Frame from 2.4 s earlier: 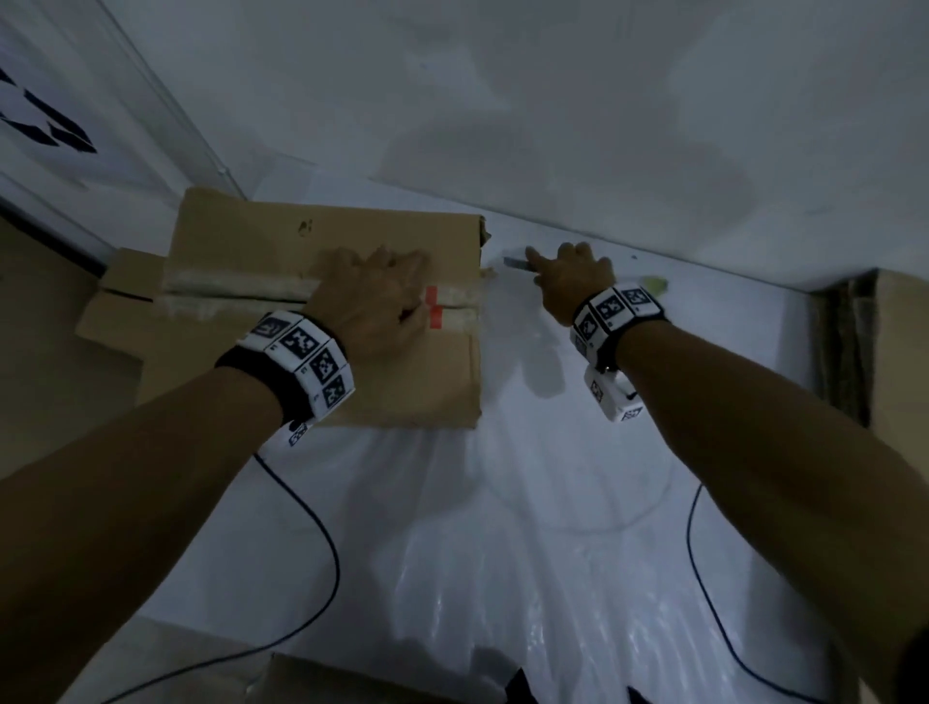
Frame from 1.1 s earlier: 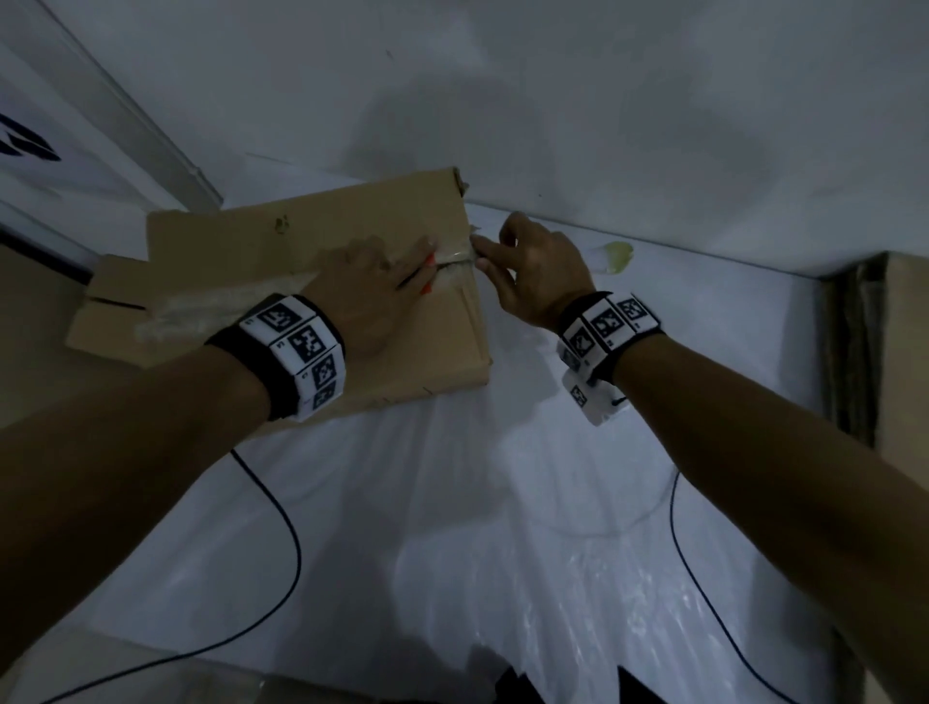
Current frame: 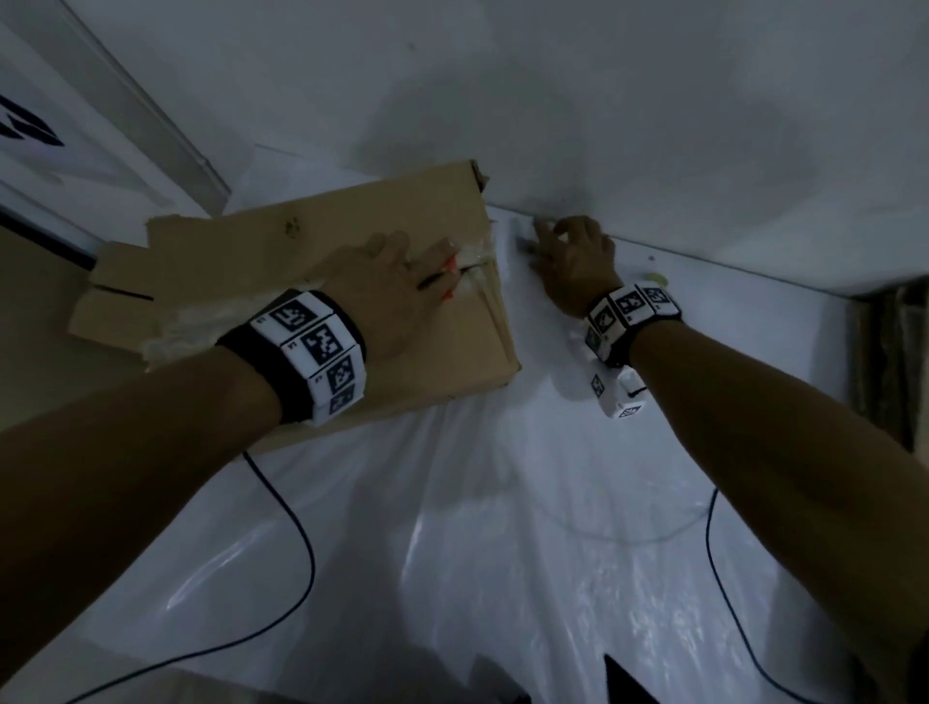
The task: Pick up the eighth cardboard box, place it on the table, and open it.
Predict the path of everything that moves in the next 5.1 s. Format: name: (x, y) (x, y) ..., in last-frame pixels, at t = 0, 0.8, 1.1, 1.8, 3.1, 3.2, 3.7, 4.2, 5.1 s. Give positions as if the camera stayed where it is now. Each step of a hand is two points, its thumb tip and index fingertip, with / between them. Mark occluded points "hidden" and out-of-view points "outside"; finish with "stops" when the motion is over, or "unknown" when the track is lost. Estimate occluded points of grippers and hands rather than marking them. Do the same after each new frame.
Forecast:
cardboard box marked PICO: (334, 298) (291, 288) (317, 331) (339, 352) (204, 520) (295, 574) (417, 617) (407, 579) (405, 555)
left hand: (423, 302)/(464, 264) (177, 256)/(184, 179) (181, 422)/(156, 298) (290, 447)/(347, 366) outside (50, 468)/(17, 503) outside/(347, 522) (467, 575)/(376, 386) (385, 447)/(351, 451)
right hand: (535, 256)/(543, 226) (436, 333)/(401, 258) (517, 379)/(481, 352) (398, 441)/(367, 397) (465, 552)/(458, 413) (558, 508)/(515, 434) (625, 555)/(770, 407) (456, 552)/(539, 440) (485, 494)/(496, 428)

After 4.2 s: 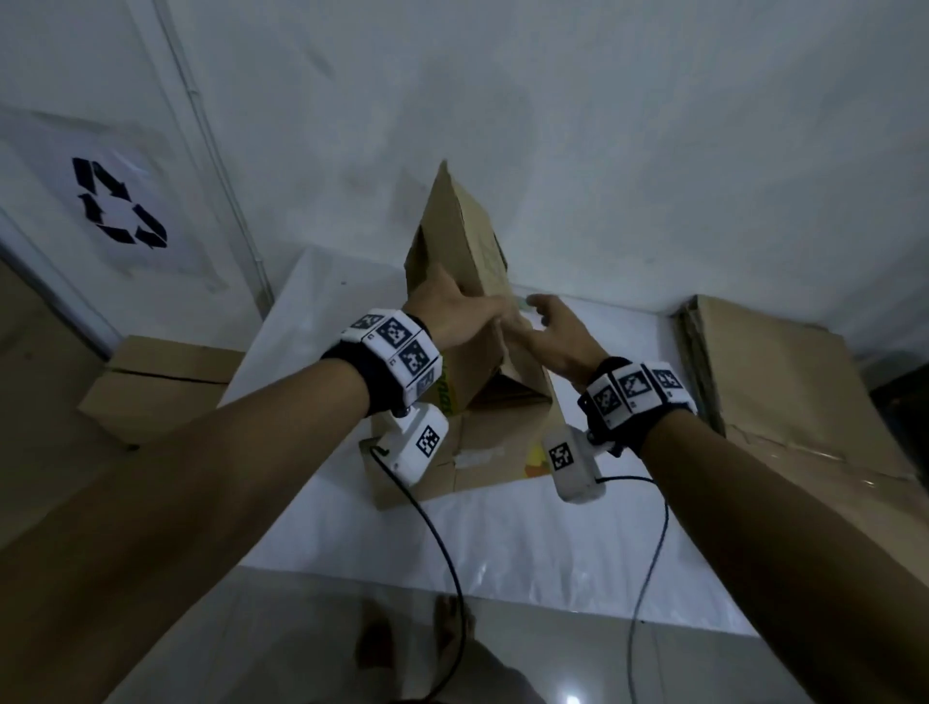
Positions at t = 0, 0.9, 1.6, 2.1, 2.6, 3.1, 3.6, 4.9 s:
cardboard box marked PICO: (472, 363) (446, 431) (434, 419) (435, 398) (431, 389) (429, 400) (439, 414) (433, 408)
left hand: (507, 305)/(454, 278) (427, 374)/(403, 386) (347, 400)/(320, 381) (402, 408)/(397, 335) (399, 410)/(393, 338) (396, 419)/(378, 380) (432, 550)/(382, 458) (359, 391)/(320, 396)
right hand: (498, 317)/(519, 298) (490, 387)/(489, 361) (475, 400)/(499, 342) (446, 347)/(448, 312) (405, 341)/(429, 302) (419, 464)/(406, 405) (470, 525)/(466, 456) (465, 355)/(492, 348)

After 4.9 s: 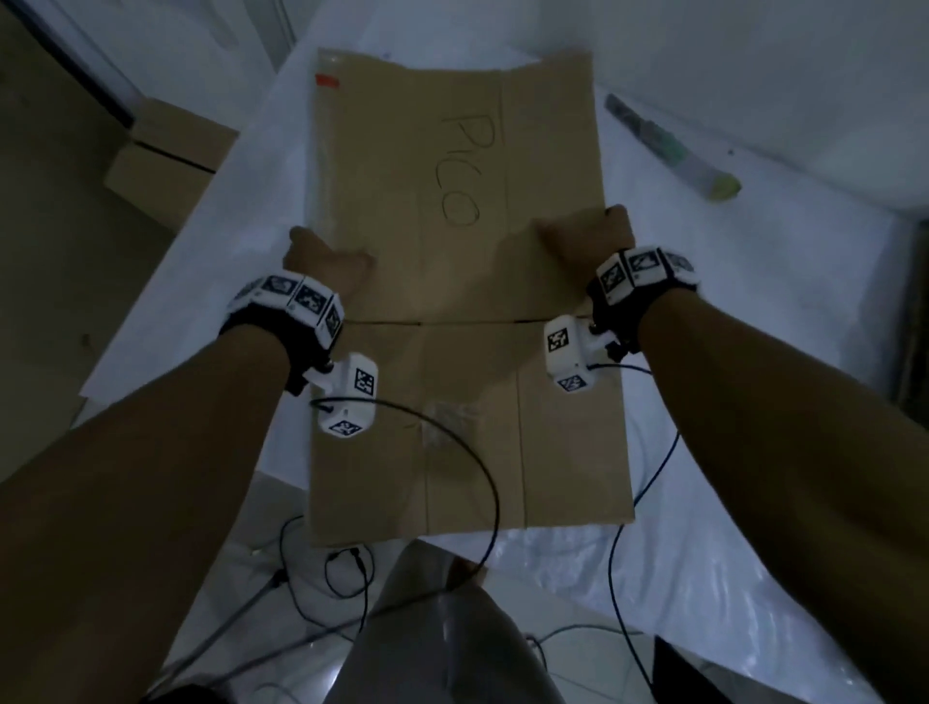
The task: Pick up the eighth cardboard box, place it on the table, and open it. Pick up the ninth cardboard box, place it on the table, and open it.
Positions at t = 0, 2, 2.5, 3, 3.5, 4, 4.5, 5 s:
cardboard box marked PICO: (467, 305) outside outside stops
left hand: (375, 247)/(323, 240) outside (830, 341)/(752, 282) (123, 365)/(76, 332) outside outside (100, 167)/(85, 156) (97, 183)/(85, 166)
right hand: (544, 222)/(591, 218) outside outside (426, 256)/(456, 254) (183, 149)/(218, 160) (130, 125)/(161, 138) (229, 195)/(264, 188) (219, 199)/(265, 201)

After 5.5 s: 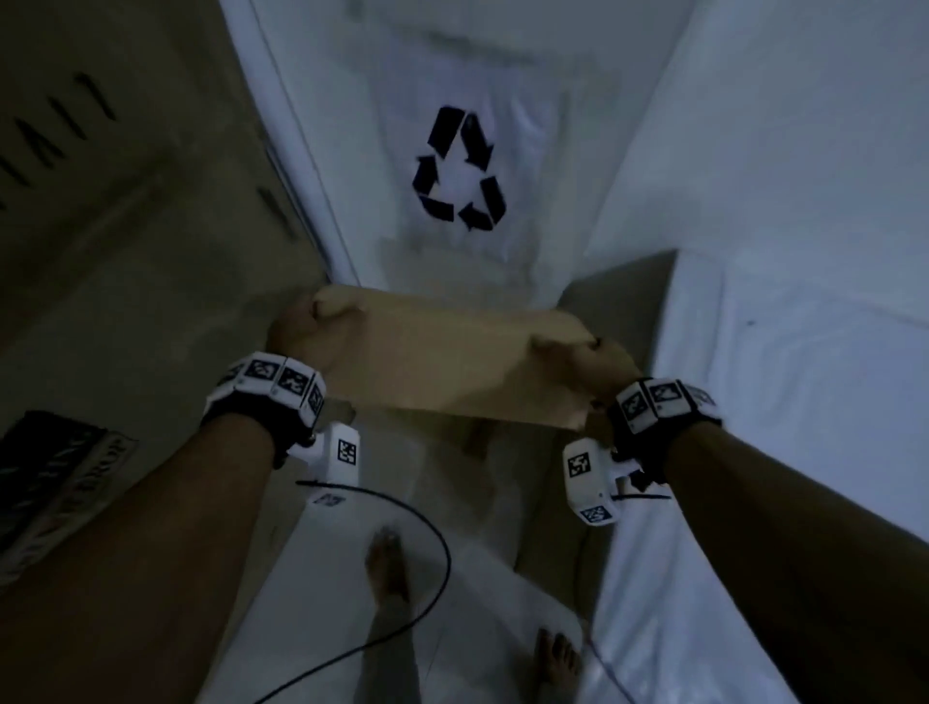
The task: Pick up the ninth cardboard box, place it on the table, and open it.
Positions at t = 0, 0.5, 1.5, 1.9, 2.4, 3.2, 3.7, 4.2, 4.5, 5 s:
plain taped cardboard box: (453, 360) (785, 267) outside outside outside outside outside outside outside outside
left hand: (355, 305)/(334, 321) (709, 90)/(478, 58) outside outside outside outside/(926, 500) (899, 553)/(832, 456) (902, 558)/(821, 457) (874, 554)/(837, 439) outside
right hand: (534, 329)/(576, 343) outside outside outside outside outside outside outside/(907, 502) outside outside

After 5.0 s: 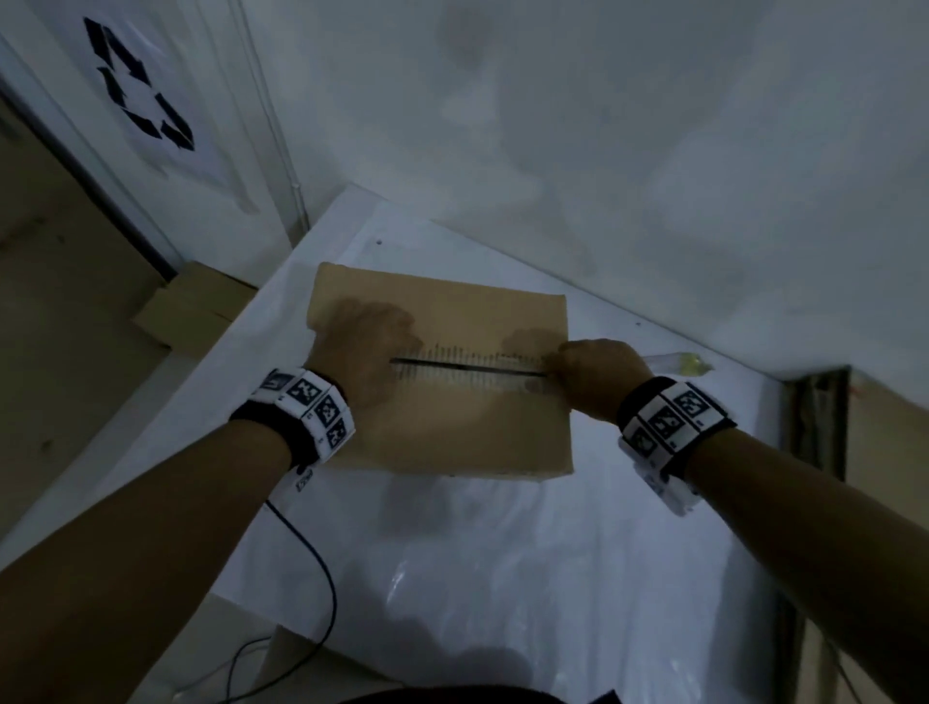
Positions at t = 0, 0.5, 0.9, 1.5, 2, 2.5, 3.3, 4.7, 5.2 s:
utility knife with yellow end: (631, 366) (616, 385) (629, 399) (633, 400) (631, 428) (638, 411) hidden (552, 421) (540, 430)
plain taped cardboard box: (443, 372) (435, 372) (445, 374) (446, 379) (445, 384) (451, 395) (452, 393) (413, 341) (411, 339)
left hand: (401, 370)/(416, 336) (494, 432)/(467, 374) (495, 438)/(469, 386) (509, 370)/(455, 381) (508, 386)/(519, 319) (519, 374)/(501, 339) (462, 312)/(387, 261) (466, 414)/(430, 343) (472, 398)/(431, 358)
right hand: (553, 372)/(546, 371) (574, 368)/(571, 379) (586, 388)/(592, 405) (602, 374)/(601, 387) (575, 403)/(576, 369) (576, 376)/(585, 345) (496, 358)/(548, 310) (510, 404)/(518, 424) (498, 406)/(507, 427)

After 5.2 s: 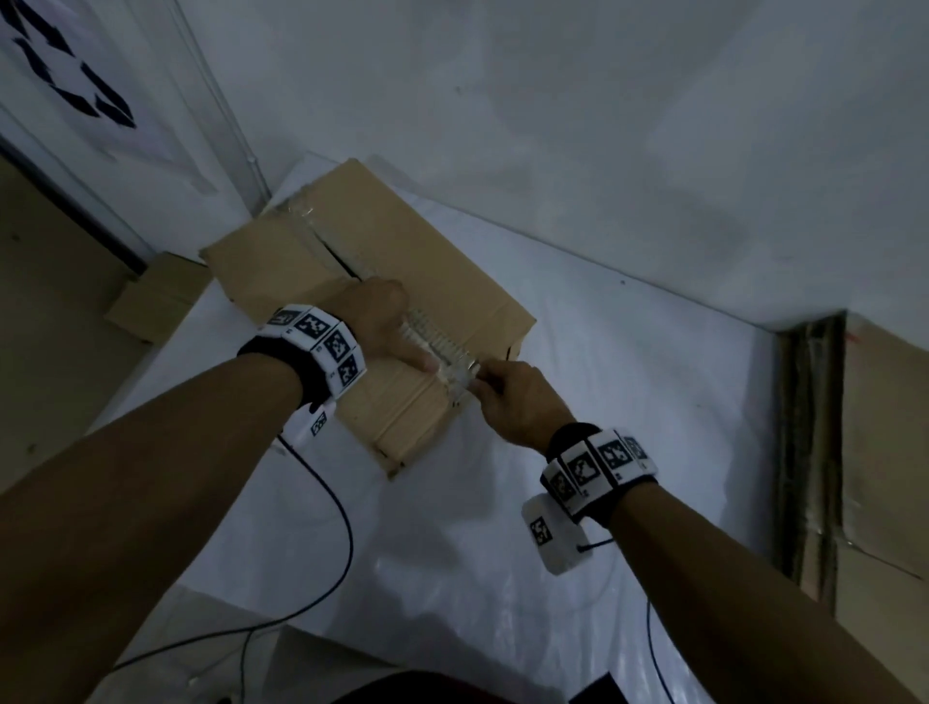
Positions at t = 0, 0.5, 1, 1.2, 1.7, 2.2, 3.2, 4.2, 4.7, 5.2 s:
utility knife with yellow end: (515, 399) (506, 413) (511, 408) (550, 413) (574, 414) (586, 435) (610, 315) (630, 296) (630, 296) hidden
plain taped cardboard box: (372, 312) (370, 322) (379, 318) (381, 316) (384, 310) (389, 320) (401, 326) (464, 373) (424, 385) (474, 394)
left hand: (441, 370)/(396, 332) (439, 367)/(388, 346) (435, 324)/(394, 334) (425, 334)/(411, 310) (463, 346)/(478, 304) (473, 335)/(463, 334) (500, 373)/(549, 283) (477, 214)/(442, 256) (291, 290)/(315, 278) (449, 479)/(448, 423)
right hand: (470, 377)/(481, 398) (457, 399)/(471, 427) (480, 389)/(481, 393) (485, 404)/(485, 387) (495, 387)/(502, 374) (519, 381)/(532, 397) (591, 315)/(600, 307) (443, 368)/(448, 368) (515, 349)/(551, 353) (623, 470)/(642, 430)

